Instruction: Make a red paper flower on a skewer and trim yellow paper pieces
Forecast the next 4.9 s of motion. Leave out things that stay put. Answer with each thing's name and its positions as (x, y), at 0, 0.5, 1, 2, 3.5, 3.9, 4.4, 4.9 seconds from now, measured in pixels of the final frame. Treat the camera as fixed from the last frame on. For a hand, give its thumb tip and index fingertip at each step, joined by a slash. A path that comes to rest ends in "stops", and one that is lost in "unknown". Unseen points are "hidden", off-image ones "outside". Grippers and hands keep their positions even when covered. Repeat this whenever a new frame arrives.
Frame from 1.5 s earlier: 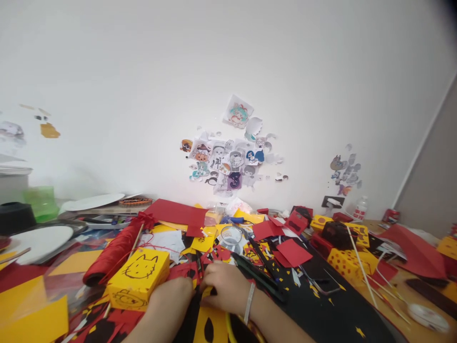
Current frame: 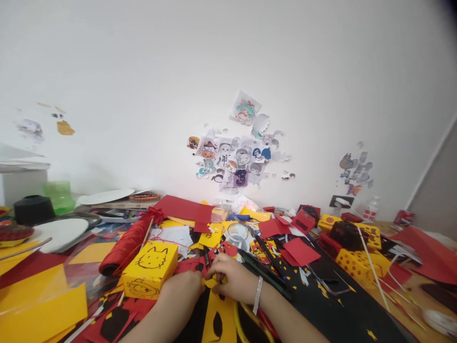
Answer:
small yellow paper petal: (211, 283) (210, 286) (210, 289) (209, 292) (208, 292) (208, 292) (208, 279) (208, 267)
left hand: (194, 282)/(196, 285) (193, 285)/(196, 285) (187, 283)/(193, 285) (198, 286)/(196, 276) (197, 292)/(194, 282) stops
right hand: (214, 296)/(205, 284) (212, 297)/(204, 287) (207, 307)/(203, 290) (208, 307)/(203, 291) (212, 293)/(204, 289) (214, 291)/(205, 290) (216, 286)/(204, 289) (213, 267)/(211, 274)

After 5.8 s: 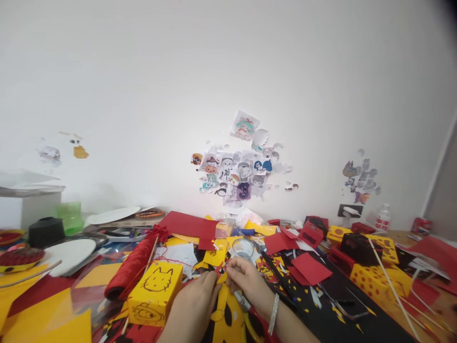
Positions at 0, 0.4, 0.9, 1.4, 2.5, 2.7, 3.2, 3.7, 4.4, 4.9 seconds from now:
left hand: (214, 281)/(215, 286) (213, 277)/(214, 277) (213, 279)/(216, 280) (213, 286)/(213, 289) (214, 281)/(215, 291) (216, 283)/(217, 292) (215, 281)/(219, 291) (211, 282)/(215, 292) stops
right hand: (226, 267)/(228, 274) (224, 272)/(227, 270) (221, 280)/(222, 271) (226, 284)/(216, 277) (217, 279)/(220, 285) (219, 279)/(218, 284) (221, 276)/(219, 283) (217, 278)/(218, 287) stops

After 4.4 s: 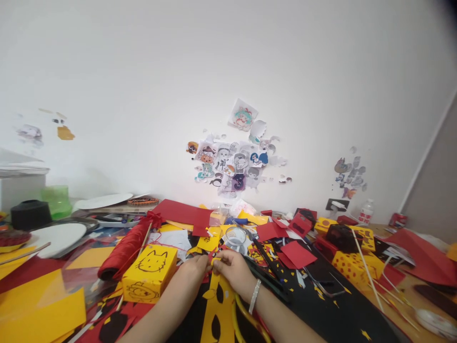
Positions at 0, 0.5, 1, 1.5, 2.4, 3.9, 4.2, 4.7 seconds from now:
left hand: (207, 265)/(208, 275) (209, 268)/(207, 276) (201, 268)/(204, 272) (198, 268)/(202, 272) (209, 256)/(205, 266) stops
right hand: (211, 261)/(213, 269) (211, 264)/(211, 271) (210, 271)/(210, 265) (207, 297)/(209, 290) (215, 257)/(214, 265) (209, 265)/(213, 263) (209, 265)/(211, 259) (208, 277)/(210, 272)

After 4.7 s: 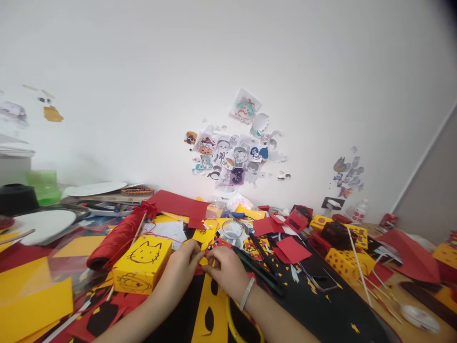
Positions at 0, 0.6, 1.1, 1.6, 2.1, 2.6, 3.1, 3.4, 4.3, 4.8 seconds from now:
small yellow paper petal: (204, 261) (205, 257) (202, 256) (205, 252) (210, 250) stops
left hand: (204, 251)/(198, 259) (205, 251)/(198, 259) (201, 248)/(196, 257) (205, 244)/(200, 253) (212, 250)/(210, 259) (212, 252)/(211, 262) (214, 253)/(209, 259) (211, 251)/(207, 258) (210, 256)/(208, 265) (208, 254)/(207, 263)
right hand: (202, 269)/(204, 265) (207, 261)/(207, 270) (203, 262)/(203, 260) (209, 258)/(208, 262) (209, 247)/(209, 252) (209, 248)/(210, 252) (210, 247)/(210, 257) (209, 250)/(208, 260) (213, 251)/(213, 261) (214, 251)/(213, 259)

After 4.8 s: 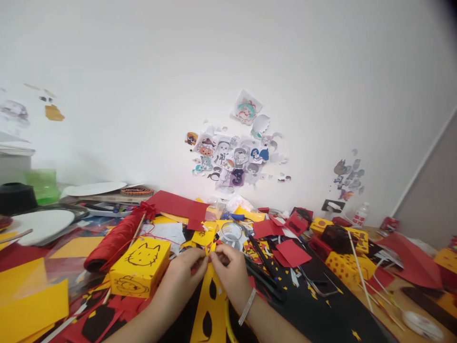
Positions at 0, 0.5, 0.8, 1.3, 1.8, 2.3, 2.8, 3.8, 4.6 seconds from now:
left hand: (208, 258)/(206, 267) (210, 257)/(206, 262) (211, 255)/(208, 245) (212, 256)/(207, 251) (213, 255)/(210, 246) (211, 254)/(207, 254) (211, 258)/(211, 257) (209, 256)/(210, 262) (206, 258)/(209, 262)
right hand: (213, 254)/(212, 263) (212, 254)/(219, 261) (211, 254)/(215, 243) (212, 254)/(215, 251) (211, 253)/(217, 254) (211, 254)/(218, 258) (212, 250)/(216, 257) (211, 256)/(214, 253) (214, 265)/(203, 262)

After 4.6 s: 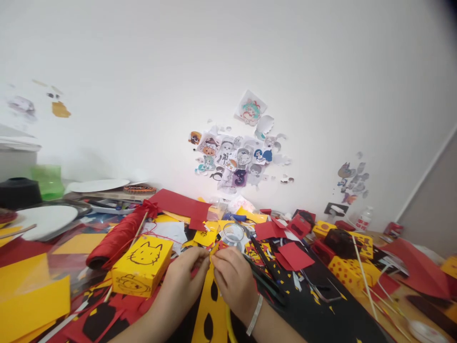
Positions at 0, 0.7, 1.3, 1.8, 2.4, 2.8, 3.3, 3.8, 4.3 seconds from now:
small yellow paper petal: (212, 252) (219, 255) (218, 258) (211, 252) (212, 255) (212, 257) (208, 259) (211, 263) (208, 259)
left hand: (209, 258)/(211, 262) (217, 258)/(219, 261) (214, 262)/(217, 270) (202, 262)/(212, 265) (208, 252)/(207, 265) (212, 258)/(211, 267) (207, 259)/(207, 271) (210, 265)/(206, 278) (209, 247)/(203, 267)
right hand: (216, 264)/(205, 261) (221, 250)/(222, 258) (221, 252)/(221, 262) (212, 251)/(212, 256) (218, 252)/(218, 261) (214, 254)/(212, 262) (211, 257)/(208, 264) (212, 260)/(209, 271) (213, 258)/(211, 264)

